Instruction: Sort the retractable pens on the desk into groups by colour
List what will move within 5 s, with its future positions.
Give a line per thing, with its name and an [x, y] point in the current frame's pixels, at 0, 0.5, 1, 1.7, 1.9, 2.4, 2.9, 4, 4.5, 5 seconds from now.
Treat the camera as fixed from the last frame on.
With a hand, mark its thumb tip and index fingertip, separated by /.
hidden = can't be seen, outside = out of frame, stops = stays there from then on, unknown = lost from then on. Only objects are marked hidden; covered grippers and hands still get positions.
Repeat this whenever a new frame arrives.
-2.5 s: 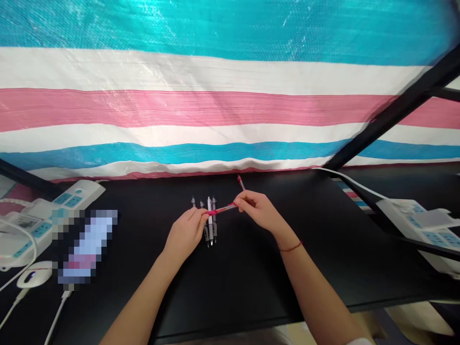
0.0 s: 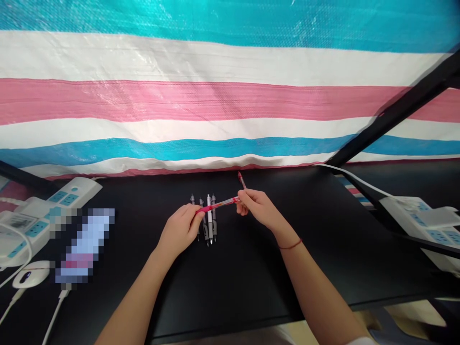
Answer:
red retractable pen: [218, 204] [219, 204] [216, 202] [214, 202] [214, 201] [204, 198] [206, 199] [214, 200] stops
left hand: [202, 211]/[204, 213] [202, 211]/[204, 211] [201, 210]/[206, 205] [203, 208]/[202, 203] [203, 209]/[202, 203] [195, 204]/[193, 200] [198, 205]/[195, 201] [203, 208]/[200, 203] [199, 206]/[198, 201] [200, 206]/[198, 201]
right hand: [237, 192]/[238, 208] [235, 196]/[238, 204] [233, 199]/[233, 200] [234, 198]/[233, 197] [234, 198]/[233, 196] [251, 189]/[251, 185] [252, 191]/[251, 186] [234, 198]/[234, 194] [233, 199]/[233, 194] [234, 199]/[233, 200]

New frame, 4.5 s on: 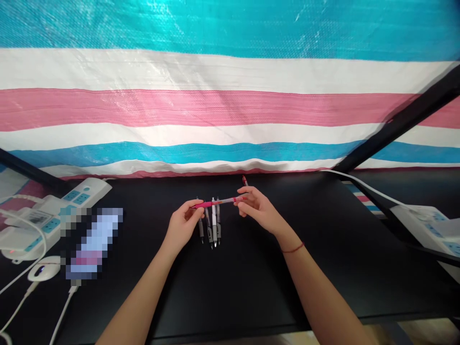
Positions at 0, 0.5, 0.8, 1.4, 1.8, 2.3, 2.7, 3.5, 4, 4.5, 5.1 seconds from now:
red retractable pen: [218, 202] [218, 202] [218, 203] [218, 204] [219, 206] [221, 206] [222, 204] [234, 212] [233, 222] stops
left hand: [205, 208]/[203, 203] [205, 208]/[203, 203] [206, 209]/[205, 204] [206, 208]/[205, 204] [205, 210]/[206, 205] [203, 209]/[208, 208] [207, 213]/[212, 208] [232, 232]/[234, 230] [239, 235]/[238, 231] [239, 237]/[237, 236] [239, 237]/[236, 240]
right hand: [238, 202]/[238, 197] [239, 202]/[238, 203] [239, 200]/[239, 204] [238, 201]/[237, 205] [237, 203]/[239, 210] [235, 203]/[236, 204] [237, 194]/[246, 211] [239, 195]/[239, 190] [232, 203]/[231, 192] [230, 207]/[232, 195] [229, 206]/[229, 196]

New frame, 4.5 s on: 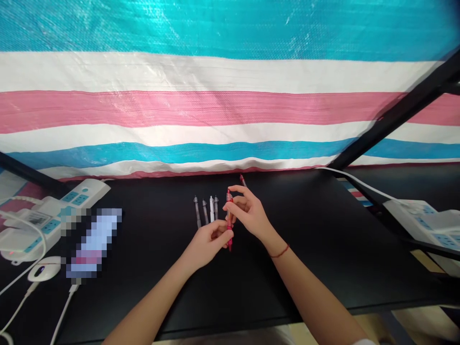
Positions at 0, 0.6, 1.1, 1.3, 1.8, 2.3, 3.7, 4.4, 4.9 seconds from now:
red retractable pen: [229, 219] [229, 220] [231, 224] [230, 224] [230, 224] [230, 225] [252, 188] stops
left hand: [236, 234]/[235, 233] [237, 233]/[234, 236] [237, 235]/[234, 238] [237, 235]/[234, 238] [236, 234]/[233, 238] [236, 234]/[233, 238] [219, 223]/[221, 212] stops
right hand: [227, 204]/[229, 193] [226, 203]/[227, 194] [226, 204]/[226, 196] [226, 205]/[226, 196] [226, 205]/[225, 197] [226, 205]/[226, 197] [256, 197]/[253, 195] [248, 197]/[250, 195] [248, 196]/[248, 191]

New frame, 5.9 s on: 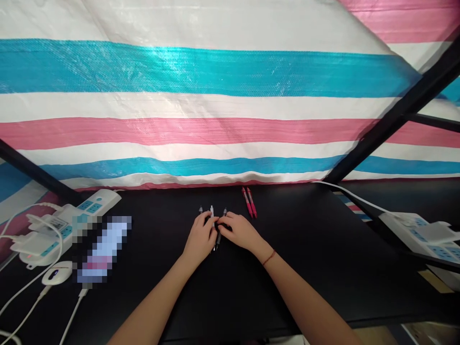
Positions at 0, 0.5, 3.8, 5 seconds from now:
grey-black retractable pen: [221, 230] [228, 209] [226, 207] [226, 215]
right hand: [220, 226]/[218, 227] [228, 209]/[236, 208] [241, 197]/[244, 212] [236, 200]/[247, 219]

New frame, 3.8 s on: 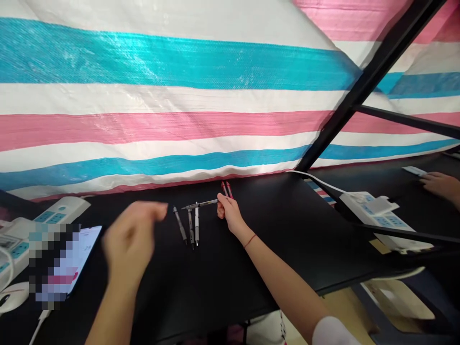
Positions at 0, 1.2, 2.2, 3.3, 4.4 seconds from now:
grey-black retractable pen: [201, 204] [203, 212] [186, 221] [196, 210] [199, 212]
right hand: [217, 193]/[222, 207] [211, 196]/[223, 214] [195, 211]/[201, 230] [210, 201]/[210, 203] [210, 200]/[216, 213]

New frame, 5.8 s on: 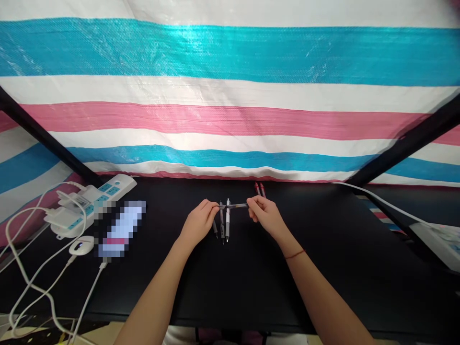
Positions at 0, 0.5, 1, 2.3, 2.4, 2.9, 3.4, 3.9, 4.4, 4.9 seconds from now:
right hand: [248, 198]/[250, 210] [253, 200]/[253, 199] [267, 197]/[268, 195] [263, 194]/[265, 193] [260, 195]/[261, 195] [248, 198]/[249, 204] [247, 201]/[245, 204] [245, 204]/[243, 207] stops

